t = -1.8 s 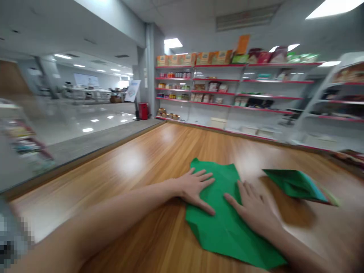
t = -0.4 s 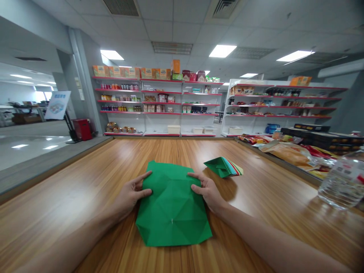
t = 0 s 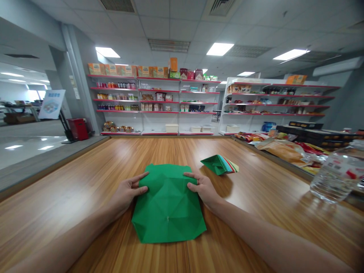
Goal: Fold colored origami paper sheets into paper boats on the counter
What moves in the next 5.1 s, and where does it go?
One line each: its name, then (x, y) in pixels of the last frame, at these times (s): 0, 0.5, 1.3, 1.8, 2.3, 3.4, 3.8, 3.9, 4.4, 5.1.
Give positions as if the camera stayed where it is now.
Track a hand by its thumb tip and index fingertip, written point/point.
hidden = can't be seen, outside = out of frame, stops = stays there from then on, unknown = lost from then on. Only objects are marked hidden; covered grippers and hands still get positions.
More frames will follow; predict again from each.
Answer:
green origami paper sheet: (168, 205) (169, 199) (178, 220) (166, 218) (176, 202) (180, 228) (177, 220) (177, 218) (173, 221) (175, 210)
left hand: (149, 186)/(148, 172) (149, 179)/(149, 172) (162, 224)/(173, 200) (154, 248)/(173, 204) (155, 215)/(171, 203) (157, 251)/(175, 205) (163, 236)/(169, 189) (165, 227)/(167, 186) (168, 224)/(169, 187) (166, 207)/(170, 187)
right hand: (186, 185)/(184, 174) (187, 175)/(185, 171) (189, 185)/(187, 182) (174, 222)/(166, 198) (186, 190)/(194, 177) (190, 206)/(193, 207) (185, 192)/(185, 195) (184, 188)/(184, 193) (179, 199)/(177, 198) (185, 185)/(187, 189)

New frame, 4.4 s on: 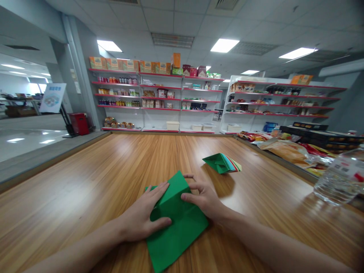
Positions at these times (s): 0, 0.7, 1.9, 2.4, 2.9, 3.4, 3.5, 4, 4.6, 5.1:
green origami paper sheet: (176, 219) (178, 208) (176, 221) (178, 215) (177, 206) (173, 209) (172, 212) (173, 196) (172, 190) (169, 187)
left hand: (170, 221)/(171, 185) (169, 204)/(173, 184) (170, 217)/(174, 196) (167, 213)/(167, 186) (168, 201)/(170, 181) (161, 207)/(175, 206) (159, 204)/(174, 203) (166, 214)/(166, 215) (165, 206)/(167, 195) (160, 191)/(160, 194)
right hand: (182, 196)/(180, 196) (187, 182)/(189, 186) (176, 210)/(170, 200) (178, 208)/(177, 188) (177, 201)/(186, 171) (184, 217)/(169, 197) (185, 218)/(169, 199) (176, 209)/(177, 209) (183, 197)/(184, 179) (182, 197)/(188, 174)

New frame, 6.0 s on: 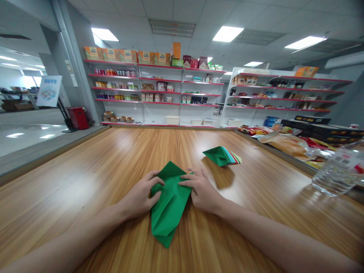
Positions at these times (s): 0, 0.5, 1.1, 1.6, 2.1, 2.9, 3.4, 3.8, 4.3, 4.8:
green origami paper sheet: (169, 202) (171, 207) (163, 211) (163, 217) (162, 218) (172, 198) (173, 193) (169, 192) (172, 187) (171, 189)
left hand: (159, 191)/(165, 184) (167, 199)/(171, 187) (164, 200)/(173, 199) (166, 206)/(176, 204) (163, 213)/(164, 222) (165, 196)/(168, 186) (163, 194)/(163, 171) (150, 183)/(157, 186) (164, 193)/(167, 179) (167, 196)/(169, 184)
right hand: (193, 191)/(178, 185) (190, 197)/(179, 188) (181, 202)/(178, 203) (179, 198)/(182, 203) (176, 201)/(179, 201) (181, 191)/(186, 185) (179, 197)/(188, 183) (192, 183)/(187, 187) (178, 195)/(178, 188) (182, 187)/(180, 182)

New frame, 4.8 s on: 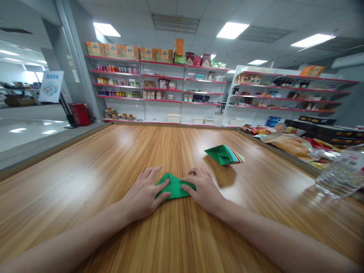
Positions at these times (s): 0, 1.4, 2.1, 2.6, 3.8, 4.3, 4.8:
green origami paper sheet: (173, 187) (176, 191) (176, 190) (177, 186) (186, 201) (182, 190) (185, 194)
left hand: (169, 194)/(170, 181) (179, 195)/(184, 190) (180, 193)/(184, 186) (169, 182)/(170, 160) (176, 187)/(184, 171) (179, 177)/(177, 179) (180, 185)/(182, 180)
right hand: (184, 185)/(182, 180) (179, 187)/(175, 178) (181, 184)/(174, 179) (188, 185)/(180, 169) (191, 167)/(187, 180) (193, 173)/(186, 174) (188, 178)/(183, 178)

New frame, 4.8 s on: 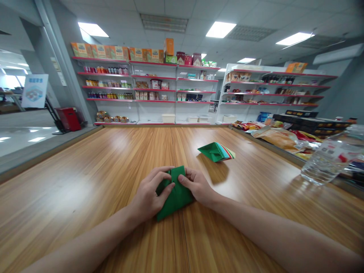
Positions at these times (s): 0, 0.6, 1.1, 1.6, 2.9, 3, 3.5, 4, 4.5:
green origami paper sheet: (176, 193) (176, 204) (171, 191) (169, 183) (171, 180) (171, 181) (174, 180) (171, 183) (169, 186)
left hand: (171, 185)/(173, 180) (171, 188)/(173, 190) (169, 179)/(171, 178) (168, 191)/(181, 180) (169, 181)/(170, 176) (169, 180)/(169, 177) (167, 172)/(169, 178) (169, 179)/(170, 168) (166, 174)/(166, 162)
right hand: (178, 178)/(175, 178) (178, 186)/(184, 191) (183, 176)/(177, 174) (182, 180)/(177, 175) (174, 184)/(171, 176) (176, 182)/(172, 175) (178, 172)/(175, 177) stops

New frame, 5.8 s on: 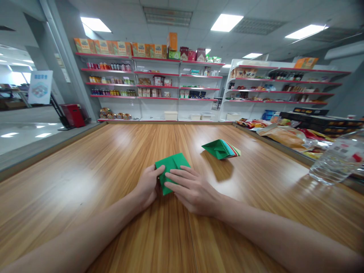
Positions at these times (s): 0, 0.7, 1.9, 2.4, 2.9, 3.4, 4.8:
green origami paper sheet: (171, 171) (173, 181) (178, 169) (178, 170) (179, 175) (177, 177) (178, 182)
left hand: (169, 167)/(170, 166) (175, 173)/(176, 175) (174, 171)/(179, 173) (174, 170)/(174, 160) (182, 180)/(181, 161) (176, 181)/(176, 158) (176, 177)/(178, 176)
right hand: (178, 192)/(164, 186) (183, 186)/(176, 183) (186, 170)/(183, 165) (179, 175)/(178, 176) (180, 176)/(175, 165) (182, 175)/(177, 163) (181, 179)/(180, 180)

